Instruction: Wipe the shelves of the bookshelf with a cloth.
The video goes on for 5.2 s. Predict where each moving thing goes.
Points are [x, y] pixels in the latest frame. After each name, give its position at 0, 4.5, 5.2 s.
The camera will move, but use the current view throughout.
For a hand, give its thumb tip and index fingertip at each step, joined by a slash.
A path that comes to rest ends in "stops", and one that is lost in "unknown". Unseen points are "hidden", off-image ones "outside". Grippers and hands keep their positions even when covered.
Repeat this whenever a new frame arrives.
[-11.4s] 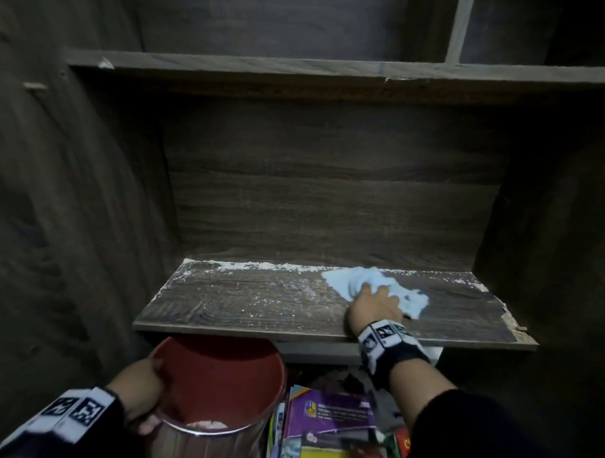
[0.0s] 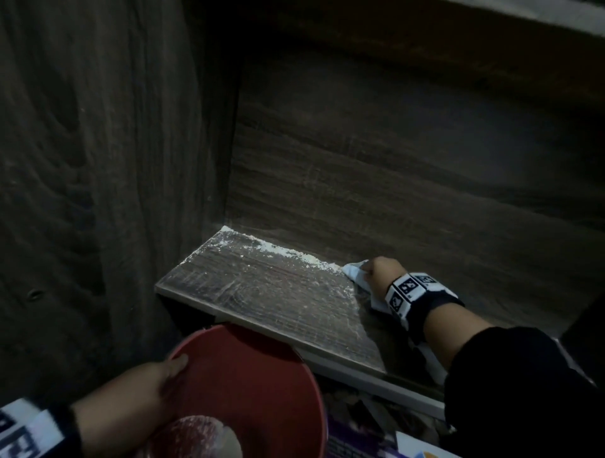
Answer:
light blue cloth: [360, 277] [278, 279] [447, 330]
red bin with metal rim: [241, 401] [241, 378] [225, 395]
left hand: [176, 397]/[196, 354] [160, 386]/[178, 336] [159, 383]/[175, 352]
right hand: [353, 280]/[355, 271] [267, 303]/[260, 277] [414, 337]/[424, 329]

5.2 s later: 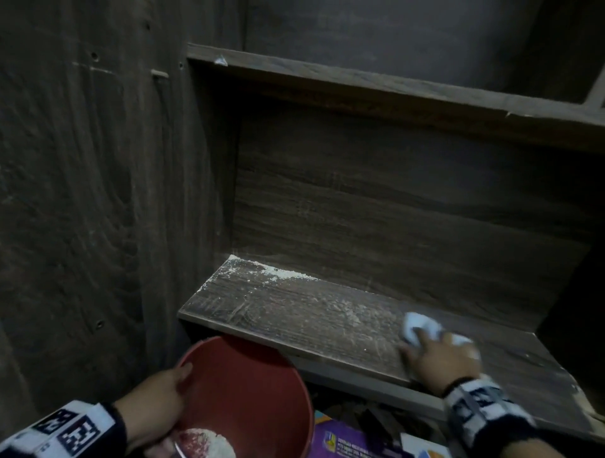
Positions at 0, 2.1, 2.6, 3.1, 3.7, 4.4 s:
light blue cloth: [430, 331] hidden hidden [229, 288] [228, 370] [378, 300]
red bin with metal rim: [243, 404] hidden hidden [230, 378] [223, 391] [235, 389]

